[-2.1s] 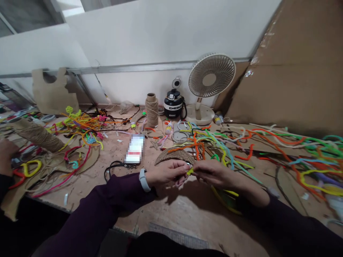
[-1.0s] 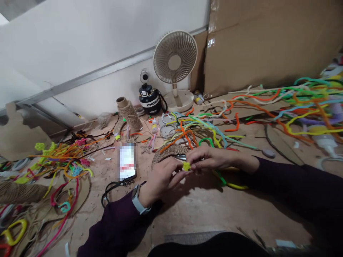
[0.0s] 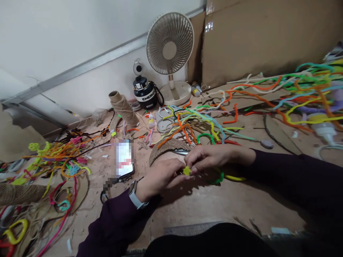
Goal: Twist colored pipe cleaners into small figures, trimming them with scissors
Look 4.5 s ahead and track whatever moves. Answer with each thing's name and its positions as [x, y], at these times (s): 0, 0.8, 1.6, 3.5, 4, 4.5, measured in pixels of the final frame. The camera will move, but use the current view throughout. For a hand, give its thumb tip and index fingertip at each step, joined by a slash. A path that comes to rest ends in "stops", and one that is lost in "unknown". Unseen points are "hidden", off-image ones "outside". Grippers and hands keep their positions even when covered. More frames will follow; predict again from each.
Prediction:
small yellow pipe cleaner figure: [186, 171] [187, 172] [188, 173] [157, 142] [145, 135] [154, 144]
scissors with red and yellow handles: [222, 173] [222, 173] [222, 173] hidden hidden [215, 144]
left hand: [189, 177]/[185, 174] [188, 173]/[187, 176] [189, 167]/[188, 175] [162, 142]/[163, 147] [150, 137]/[152, 141] [160, 144]/[163, 148]

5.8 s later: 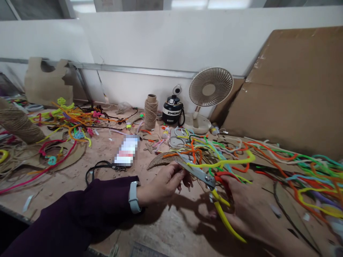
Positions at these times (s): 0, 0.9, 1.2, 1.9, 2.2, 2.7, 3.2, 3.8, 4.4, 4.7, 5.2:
small yellow pipe cleaner figure: [188, 166] [184, 169] [186, 169] [194, 183] [193, 185] [189, 198] hidden hidden [181, 203] [185, 204] [186, 205]
scissors with red and yellow handles: [212, 183] [209, 191] [212, 184] [206, 178] stops
left hand: [189, 169]/[189, 176] [191, 172]/[185, 178] [192, 172]/[186, 180] [195, 188]/[194, 195] [191, 190]/[191, 193] [181, 183]/[176, 181] [179, 180]/[172, 178] [177, 180]/[171, 178] [179, 185]/[174, 183] [178, 196]/[175, 194] [186, 200]/[179, 205]
right hand: [209, 204]/[218, 179] [209, 199]/[214, 196] [212, 191]/[220, 191] [201, 190]/[196, 188] [199, 193]/[195, 190] [199, 203]/[198, 208] [191, 239]/[182, 192] outside/[178, 199] [192, 240]/[183, 194] [196, 208]/[190, 197] [190, 207]/[189, 206]

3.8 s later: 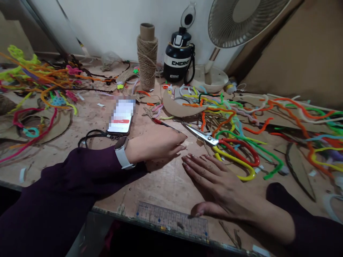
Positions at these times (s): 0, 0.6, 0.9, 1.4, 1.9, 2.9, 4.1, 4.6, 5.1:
small yellow pipe cleaner figure: hidden [188, 168] [192, 169] [194, 171] [194, 168] [193, 160] [193, 165] [194, 172] [193, 162]
left hand: [185, 146]/[176, 145] [187, 152]/[180, 149] [185, 163]/[181, 160] [195, 167]/[185, 171] [195, 155]/[191, 170] [192, 159]/[186, 167] [194, 163]/[186, 171] [193, 170]/[187, 177] [190, 162]/[185, 170]
right hand: [195, 214]/[185, 166] [198, 198]/[191, 161] [204, 173]/[199, 163] [198, 173]/[197, 171] [198, 168]/[197, 169] [200, 163]/[191, 159] [202, 166]/[191, 167] [199, 171]/[191, 174] [200, 164]/[194, 170]

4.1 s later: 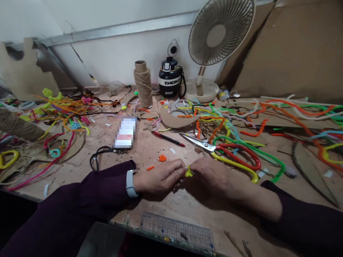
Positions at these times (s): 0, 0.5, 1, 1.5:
small yellow pipe cleaner figure: [188, 172] [190, 179] [188, 169] [188, 174]
left hand: [187, 169]/[182, 177] [187, 176]/[183, 184] [185, 169]/[182, 177] [191, 181]/[187, 174]
right hand: [197, 173]/[188, 174] [195, 177]/[189, 181] [193, 170]/[190, 177] [194, 174]/[193, 182]

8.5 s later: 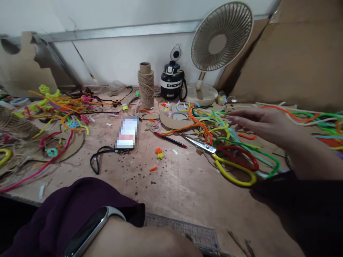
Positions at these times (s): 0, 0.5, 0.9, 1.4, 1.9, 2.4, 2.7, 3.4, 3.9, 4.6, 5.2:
green pipe cleaner: [257, 151] [257, 151] [258, 148] [245, 131] [204, 160] [233, 162] [227, 170] [233, 174] [221, 156] [238, 146] [207, 120]

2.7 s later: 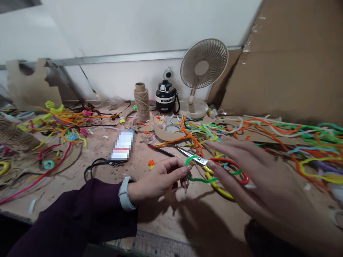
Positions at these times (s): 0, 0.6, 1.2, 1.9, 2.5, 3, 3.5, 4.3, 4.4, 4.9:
green pipe cleaner: [206, 181] [212, 186] [204, 167] [216, 158] [190, 134] [181, 150] [170, 185] [197, 138] [195, 143] [178, 160]
left hand: [193, 167]/[187, 176] [189, 167]/[184, 174] [184, 157]/[180, 164] [193, 170]/[186, 179] [193, 173]/[190, 180] [194, 185]/[189, 190] [181, 156]/[187, 174] [200, 196]/[187, 206] [199, 195]/[192, 201] [184, 164]/[187, 170]
right hand: [210, 177]/[200, 154] [194, 162]/[206, 176] [192, 170]/[195, 165] [207, 163]/[197, 168] [196, 163]/[196, 166] [195, 175]/[193, 180] [200, 171]/[188, 171] [190, 163]/[193, 168] [190, 166]/[191, 171] [200, 149]/[192, 163]

